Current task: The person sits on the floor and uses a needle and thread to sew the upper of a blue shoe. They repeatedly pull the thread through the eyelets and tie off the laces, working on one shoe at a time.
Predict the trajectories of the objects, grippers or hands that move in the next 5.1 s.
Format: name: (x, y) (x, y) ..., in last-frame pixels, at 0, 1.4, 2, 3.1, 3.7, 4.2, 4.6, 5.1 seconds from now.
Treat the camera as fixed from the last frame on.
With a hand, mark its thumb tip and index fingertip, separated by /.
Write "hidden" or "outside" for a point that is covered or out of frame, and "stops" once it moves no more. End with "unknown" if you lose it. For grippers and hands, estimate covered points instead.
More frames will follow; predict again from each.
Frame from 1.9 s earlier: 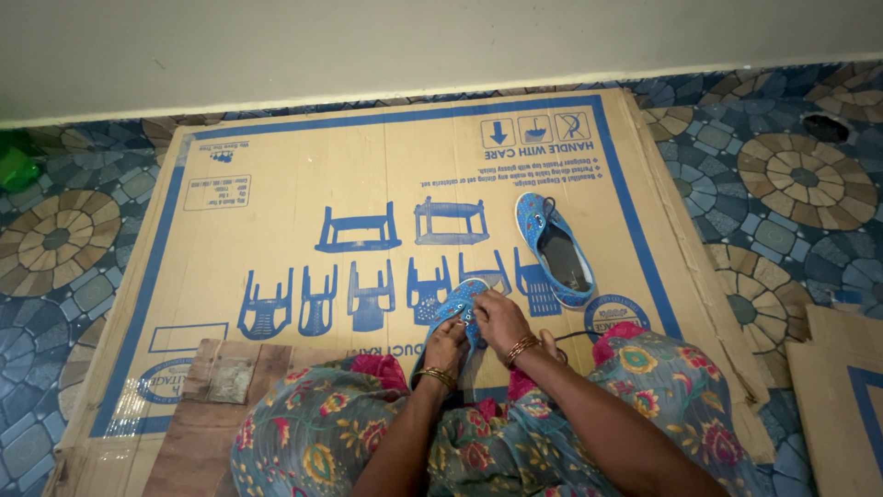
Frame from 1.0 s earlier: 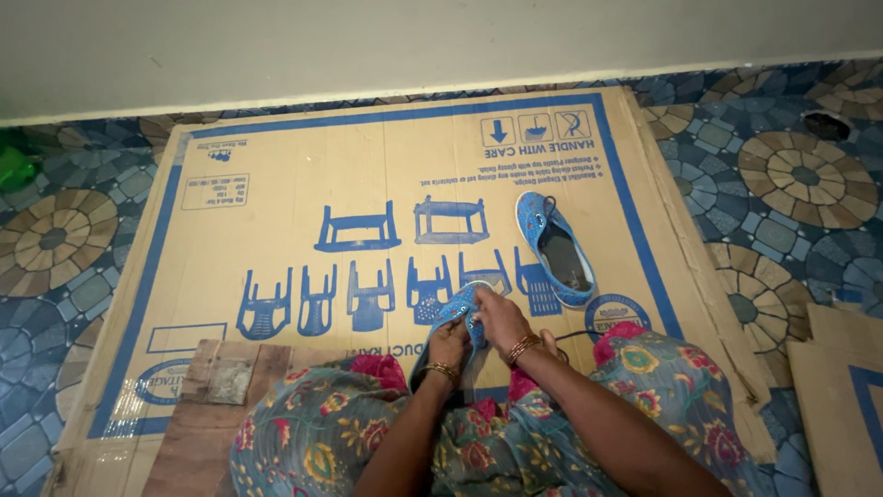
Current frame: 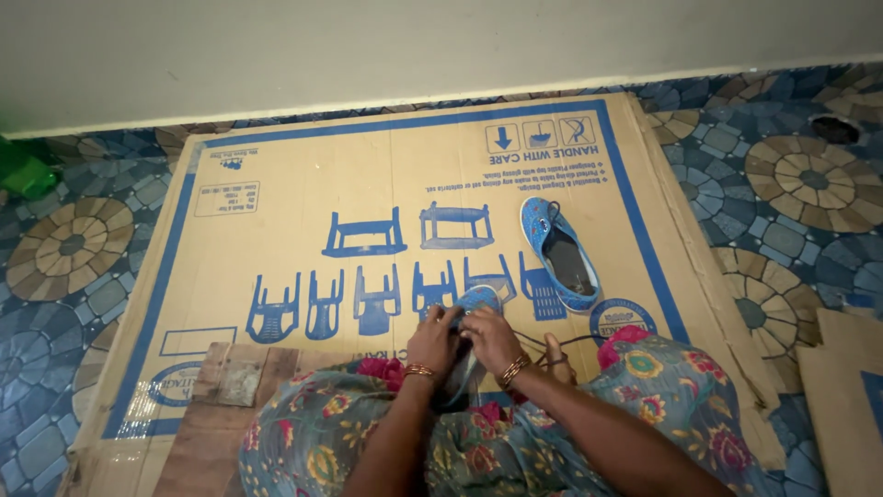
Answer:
dark shoelace: (538, 347) (532, 348) (535, 348) (532, 346) (532, 347) (532, 341) (532, 339) (474, 313)
left hand: (454, 337)/(458, 311) (458, 326)/(459, 309) (465, 328)/(469, 312) (463, 326)/(467, 314) (463, 327)/(468, 312) (466, 313)/(467, 308) (467, 307)/(463, 302) (430, 273)/(428, 277)
right hand: (467, 332)/(465, 329) (471, 325)/(472, 323) (476, 320)/(475, 320) (471, 321)/(466, 317) (471, 320)/(467, 317) (476, 319)/(468, 315) (475, 317)/(469, 315) (482, 327)/(482, 315)

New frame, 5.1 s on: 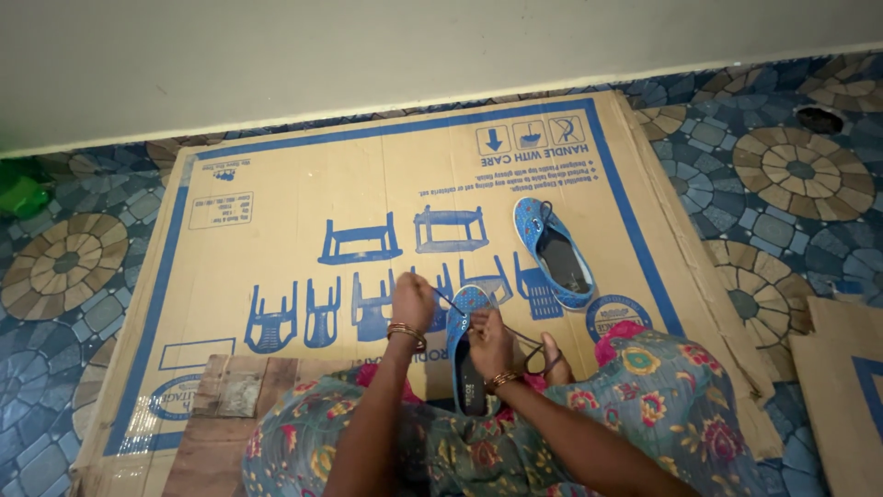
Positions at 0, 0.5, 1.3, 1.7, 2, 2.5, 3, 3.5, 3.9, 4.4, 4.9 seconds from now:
dark shoelace: (466, 315) (447, 314) (474, 318) (473, 316) (471, 317) (470, 315) (469, 317) (462, 330) (466, 338) stops
left hand: (421, 276)/(419, 281) (336, 291)/(340, 293) (457, 320)/(455, 318) (448, 319)/(453, 316) (458, 320)/(456, 315) (460, 321)/(460, 319) (443, 322)/(446, 320) (400, 340)/(399, 341) (373, 356)/(371, 357) (368, 347)/(367, 348) (371, 356)/(369, 357)
right hand: (475, 329)/(475, 316) (489, 332)/(490, 316) (489, 320)/(491, 312) (491, 313)/(494, 314) (490, 314)/(482, 309) (480, 318)/(482, 317) (499, 312)/(498, 310) (547, 315)/(549, 309) (578, 322)/(584, 320) (606, 318)/(609, 317) (590, 305)/(598, 307)

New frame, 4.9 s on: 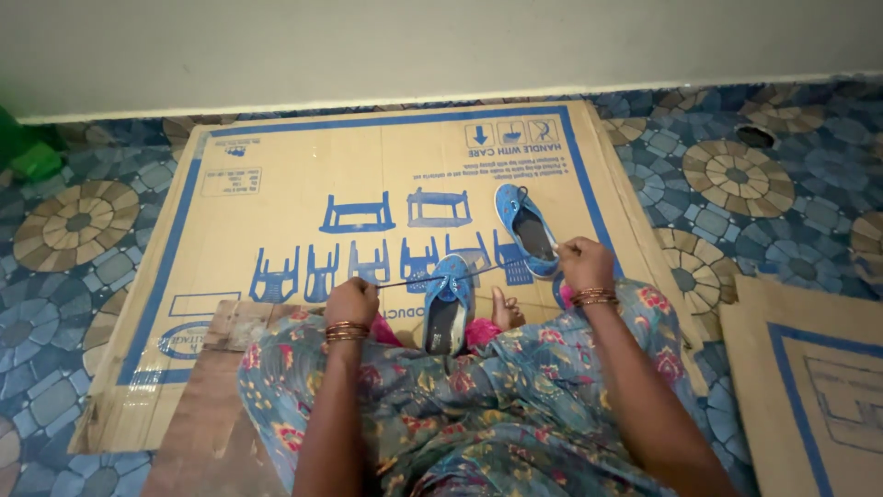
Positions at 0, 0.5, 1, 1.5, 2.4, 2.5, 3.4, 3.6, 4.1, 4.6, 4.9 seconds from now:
left hand: (371, 285)/(368, 288) (362, 278)/(359, 281) (455, 313)/(447, 313) (456, 292)/(457, 287) stops
right hand: (556, 247)/(563, 250) (562, 240)/(564, 244) (518, 260)/(514, 260) (509, 270)/(506, 272) (497, 277)/(495, 271) (489, 284)/(483, 279) (478, 279)/(482, 274) (476, 282)/(479, 278) (472, 280)/(472, 271) (480, 276)/(478, 267) (497, 260)/(494, 259)

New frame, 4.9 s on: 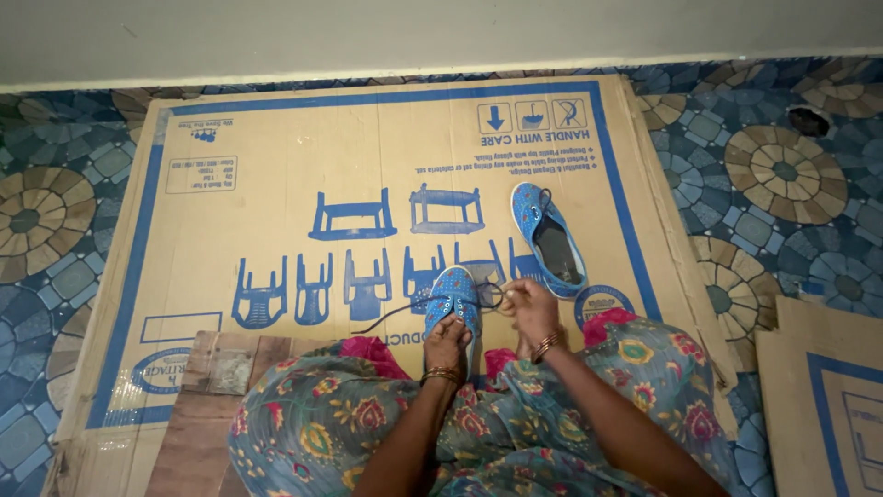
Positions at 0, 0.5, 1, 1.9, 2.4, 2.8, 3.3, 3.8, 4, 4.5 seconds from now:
right hand: (510, 290)/(506, 289) (522, 280)/(521, 283) (532, 270)/(529, 269) (537, 289)/(536, 275) (496, 315)/(492, 312) (474, 313)/(472, 310) (469, 310)/(468, 308) (465, 313)/(465, 311) (467, 312)/(467, 310) (477, 311)/(475, 309)

